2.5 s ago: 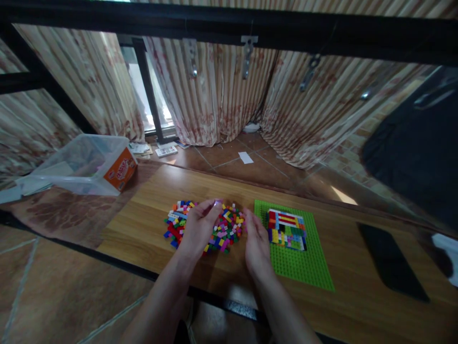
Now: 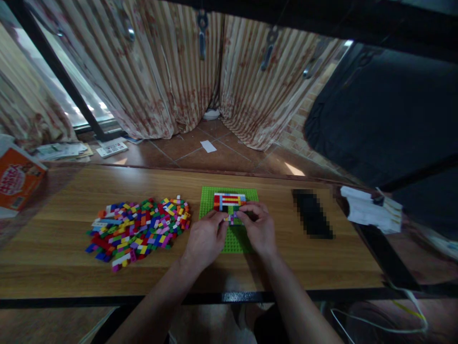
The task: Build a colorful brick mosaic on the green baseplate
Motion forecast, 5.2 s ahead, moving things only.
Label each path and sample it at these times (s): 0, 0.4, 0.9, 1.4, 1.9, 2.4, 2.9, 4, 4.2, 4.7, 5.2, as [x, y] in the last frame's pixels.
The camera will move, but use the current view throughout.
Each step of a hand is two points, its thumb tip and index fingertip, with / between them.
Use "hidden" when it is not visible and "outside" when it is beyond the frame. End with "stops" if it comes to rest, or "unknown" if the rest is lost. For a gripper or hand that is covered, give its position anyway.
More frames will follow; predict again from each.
left hand: [225, 222]/[230, 220] [225, 224]/[231, 222] [225, 224]/[230, 222] [226, 220]/[232, 213] [233, 224]/[237, 208] [231, 222]/[236, 208] [230, 222]/[238, 213] [230, 221]/[237, 212] [230, 220]/[238, 213] [230, 220]/[238, 213] [229, 221]/[235, 210]
right hand: [239, 211]/[239, 211] [239, 210]/[241, 208] [238, 211]/[241, 209] [259, 204]/[255, 204] [248, 211]/[242, 204] [245, 211]/[240, 206] [245, 211]/[241, 207] [246, 210]/[240, 206] [246, 210]/[240, 206] [257, 204]/[253, 203] [243, 209]/[238, 209]

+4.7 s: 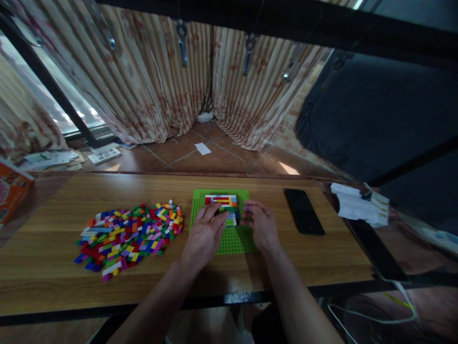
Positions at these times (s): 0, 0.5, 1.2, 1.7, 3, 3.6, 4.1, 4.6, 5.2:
green baseplate with brick mosaic: [222, 220] [222, 220] [222, 220] [222, 220] [222, 220] [222, 220] [225, 227] [222, 233] [219, 230]
left hand: [222, 223]/[230, 215] [221, 223]/[227, 212] [222, 224]/[226, 211] [222, 224]/[229, 212] [221, 225]/[227, 212] [221, 223]/[228, 212] [220, 227]/[231, 221] [238, 231]/[235, 208] [237, 225]/[232, 208]
right hand: [248, 205]/[244, 205] [235, 211]/[231, 211] [235, 212]/[233, 210] [234, 212]/[232, 210] [236, 212]/[234, 208] [237, 213]/[234, 211] [244, 206]/[239, 208] [248, 213]/[242, 217] [246, 213]/[241, 220]

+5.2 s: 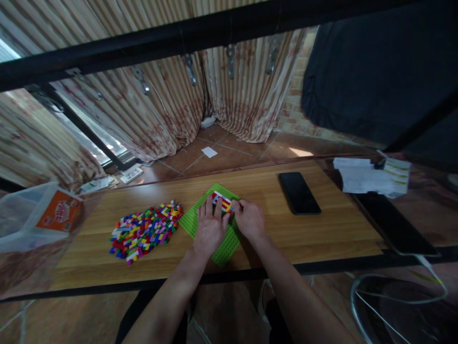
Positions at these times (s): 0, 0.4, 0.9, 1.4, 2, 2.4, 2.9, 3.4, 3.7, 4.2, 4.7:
dark green brick: hidden hidden hidden [204, 205] [192, 220] [194, 218] [194, 219] [184, 212] [190, 212] [189, 222] [186, 211]
left hand: [227, 214]/[222, 200] [226, 213]/[221, 200] [219, 208]/[223, 202] [197, 195]/[206, 197] [188, 206]/[196, 214] [192, 206]/[199, 214] [192, 205]/[200, 214] [193, 202]/[197, 207] [194, 207]/[200, 205] [189, 207]/[198, 213] [188, 214]/[190, 205]
right hand: [234, 202]/[233, 210] [235, 202]/[234, 210] [235, 202]/[234, 210] [231, 211]/[236, 200] [229, 214]/[232, 205] [229, 214]/[232, 205] unknown

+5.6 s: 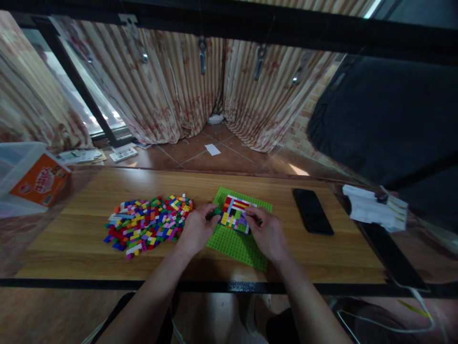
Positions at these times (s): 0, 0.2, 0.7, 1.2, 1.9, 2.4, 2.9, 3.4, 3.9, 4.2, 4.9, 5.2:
dark green brick: [217, 211] [217, 211] [211, 212] [157, 211] [152, 208] hidden hidden hidden hidden hidden hidden hidden
small orange brick: hidden hidden hidden hidden hidden [180, 218] [182, 219] [188, 218] [184, 219] [184, 218] [188, 219] [201, 211]
left hand: [217, 216]/[220, 208] [218, 217]/[221, 209] [209, 218]/[214, 209] [160, 214]/[165, 207] [146, 218]/[160, 212] [170, 215]/[178, 215] [181, 219]/[182, 228] [171, 214]/[175, 220] [167, 222]/[175, 222] [148, 212]/[159, 208] [149, 204]/[157, 199] [156, 198]/[162, 191]
right hand: [248, 216]/[243, 212] [250, 214]/[244, 212] [228, 226]/[222, 225] [185, 226]/[179, 227] [188, 217]/[183, 209] [182, 218]/[183, 216] [180, 223]/[187, 211] [187, 219]/[191, 217] [184, 221]/[186, 220] [185, 220]/[184, 221] [193, 222]/[185, 226] [204, 215]/[197, 216]

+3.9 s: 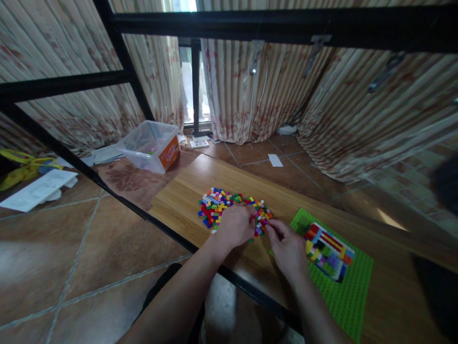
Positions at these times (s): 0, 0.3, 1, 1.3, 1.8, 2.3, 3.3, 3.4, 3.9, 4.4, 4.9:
small orange brick: [265, 223] [268, 223] [275, 227] [295, 226] [323, 246] [353, 257] [335, 249] [334, 251] hidden hidden hidden
left hand: [250, 219]/[253, 221] [236, 202]/[242, 202] [235, 195]/[238, 192] [248, 193]/[251, 188] [322, 245]/[321, 226] [313, 236]/[319, 227] [319, 252]/[333, 250] [319, 252]/[333, 250] [295, 216]/[303, 212] [253, 188]/[254, 182] [241, 187]/[242, 182]
right hand: [268, 226]/[264, 224] [272, 226]/[266, 225] [280, 232]/[270, 232] [299, 232]/[288, 228] [329, 248]/[317, 241] [360, 258]/[351, 255] [339, 251]/[336, 247] [338, 250]/[337, 247] [387, 254]/[384, 256] [295, 238]/[283, 233] [270, 227]/[263, 223]

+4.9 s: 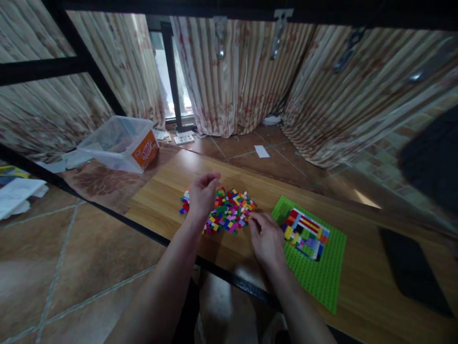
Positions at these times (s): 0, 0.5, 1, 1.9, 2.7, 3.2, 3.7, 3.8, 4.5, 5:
green baseplate with brick mosaic: [305, 247] [305, 247] [305, 247] [305, 247] [305, 247] [305, 247] [305, 247] [300, 240] [293, 239] [296, 241]
left hand: [219, 181]/[220, 176] [234, 184]/[234, 182] [247, 186]/[250, 184] [248, 187]/[251, 185] [248, 189]/[252, 186] [253, 191]/[255, 189] [279, 218]/[284, 216] [281, 224]/[287, 219] [280, 229]/[283, 232] [279, 218]/[275, 210]
right hand: [251, 219]/[245, 215] [306, 228]/[298, 223] [318, 237]/[313, 235] [317, 237]/[312, 235] [321, 233]/[323, 230] [314, 230]/[320, 227] [339, 230]/[331, 228] [337, 228]/[328, 226] [317, 222]/[309, 217] [306, 225]/[307, 218]

